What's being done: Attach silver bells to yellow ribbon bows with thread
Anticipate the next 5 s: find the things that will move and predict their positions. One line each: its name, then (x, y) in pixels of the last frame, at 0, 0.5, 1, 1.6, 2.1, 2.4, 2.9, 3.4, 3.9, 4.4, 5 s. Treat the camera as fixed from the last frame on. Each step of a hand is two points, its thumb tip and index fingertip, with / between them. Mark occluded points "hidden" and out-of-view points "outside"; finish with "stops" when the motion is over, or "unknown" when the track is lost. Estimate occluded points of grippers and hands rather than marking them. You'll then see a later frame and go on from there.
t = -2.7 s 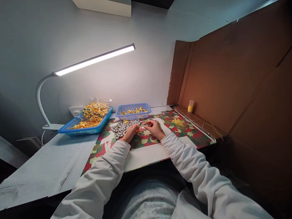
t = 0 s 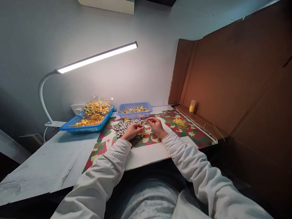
thin red hook tool: (147, 121) hidden hidden (154, 127) (154, 127) (154, 127) (154, 127) (154, 127) (154, 127) (154, 127) hidden
left hand: (145, 129)/(144, 129) (145, 129)/(144, 131) (146, 130)/(144, 131) (146, 131)/(144, 131) (146, 130)/(144, 130) (145, 131)/(144, 130) (144, 132)/(143, 130) (143, 134)/(140, 132) (144, 135)/(146, 136) (145, 135)/(147, 132) (146, 136)/(148, 130)
right hand: (146, 120)/(146, 121) (147, 119)/(147, 120) (148, 118)/(148, 118) (151, 116)/(151, 117) (155, 114)/(154, 116) (158, 113)/(158, 115) (156, 112)/(158, 115) (157, 113)/(158, 115) (151, 118)/(152, 117) (154, 128)/(161, 126) (150, 130)/(158, 134)

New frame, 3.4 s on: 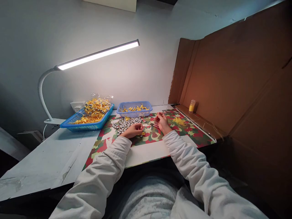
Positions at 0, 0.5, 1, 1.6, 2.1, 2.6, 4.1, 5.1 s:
yellow ribbon bow with bell: (143, 133) (145, 135) (146, 134) (146, 134) (146, 134) (146, 134) (144, 126) (145, 125)
left hand: (143, 132)/(140, 130) (144, 134)/(146, 135) (145, 134)/(146, 131) (146, 135)/(147, 128) (146, 135)/(147, 129) (146, 135)/(147, 129) (147, 129)/(145, 122) (144, 126)/(144, 120)
right hand: (157, 112)/(158, 114) (151, 117)/(152, 116) (154, 127)/(161, 125) (150, 129)/(158, 133) (149, 129)/(155, 135) (149, 130)/(156, 134) (146, 123)/(147, 124) (146, 127)/(147, 127)

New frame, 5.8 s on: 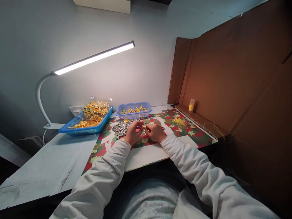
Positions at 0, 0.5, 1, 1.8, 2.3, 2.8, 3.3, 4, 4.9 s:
thin red hook tool: hidden hidden hidden (153, 127) (153, 120) (151, 122) (150, 123) (149, 124) (149, 125)
left hand: (143, 128)/(143, 125) (142, 126)/(140, 131) (142, 127)/(141, 131) (145, 127)/(142, 126) (145, 127)/(145, 120) stops
right hand: (146, 129)/(147, 132) (148, 129)/(151, 131) (149, 127)/(152, 129) (152, 129)/(155, 126) (154, 122)/(155, 122) (150, 125)/(152, 123) (148, 125)/(150, 124) stops

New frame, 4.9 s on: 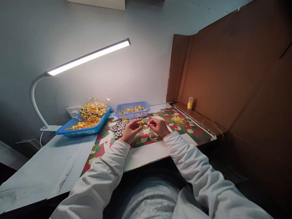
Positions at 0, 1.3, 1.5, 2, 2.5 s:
thin red hook tool: (148, 125) (149, 124) (149, 124) (150, 125) (152, 121)
left hand: (143, 127)/(143, 120) (143, 129)/(143, 128) (143, 129)/(143, 129) (141, 131)/(143, 131) (143, 130)/(141, 128)

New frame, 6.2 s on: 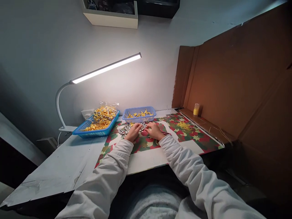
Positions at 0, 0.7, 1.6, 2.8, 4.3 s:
left hand: (142, 125)/(144, 127) (146, 128)/(144, 133) (147, 128)/(147, 128) (144, 128)/(143, 130) (142, 128)/(142, 129)
right hand: (145, 129)/(145, 130) (148, 122)/(149, 123) (146, 126)/(146, 127) (143, 130)/(146, 130) (143, 128)/(143, 129)

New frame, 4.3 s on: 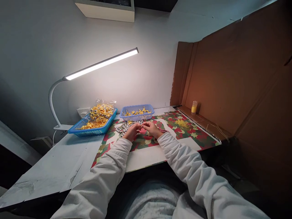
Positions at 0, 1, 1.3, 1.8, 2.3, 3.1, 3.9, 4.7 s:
right hand: (141, 126)/(141, 127) (142, 125)/(143, 125) (143, 125)/(143, 126) (141, 128)/(142, 129) (144, 123)/(143, 127) (144, 128)/(144, 131) (144, 127)/(144, 131) (145, 128)/(146, 131)

